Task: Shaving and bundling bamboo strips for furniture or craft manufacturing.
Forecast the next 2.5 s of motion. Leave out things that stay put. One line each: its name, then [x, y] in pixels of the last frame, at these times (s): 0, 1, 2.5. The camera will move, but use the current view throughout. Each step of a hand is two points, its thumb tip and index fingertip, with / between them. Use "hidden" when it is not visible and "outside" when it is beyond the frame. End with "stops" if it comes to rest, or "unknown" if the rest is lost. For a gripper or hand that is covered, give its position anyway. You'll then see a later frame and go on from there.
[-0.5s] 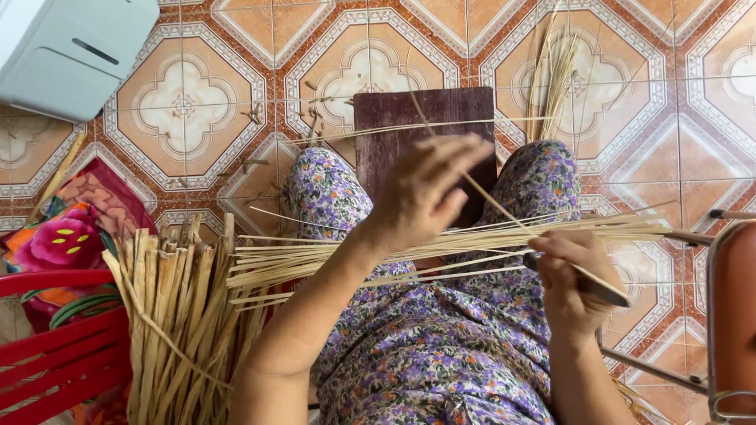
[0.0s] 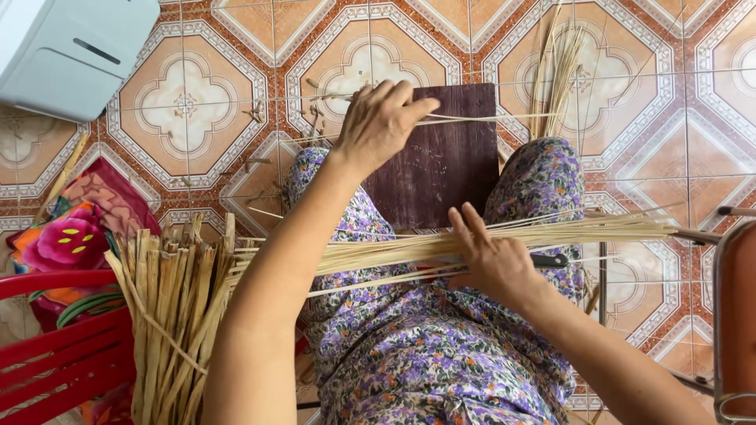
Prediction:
bundle of thin bamboo strips: [446, 247] [468, 128] [407, 149]
black-handled knife: [520, 260] [523, 133] [615, 285]
thin bamboo strip: [435, 117] [143, 34] [431, 267]
thin bamboo strip: [428, 122] [144, 36] [431, 262]
left hand: [425, 110]/[435, 105] outside [382, 273]/[380, 267]
right hand: [449, 289]/[456, 205] [477, 131]/[481, 129] [567, 281]/[570, 252]

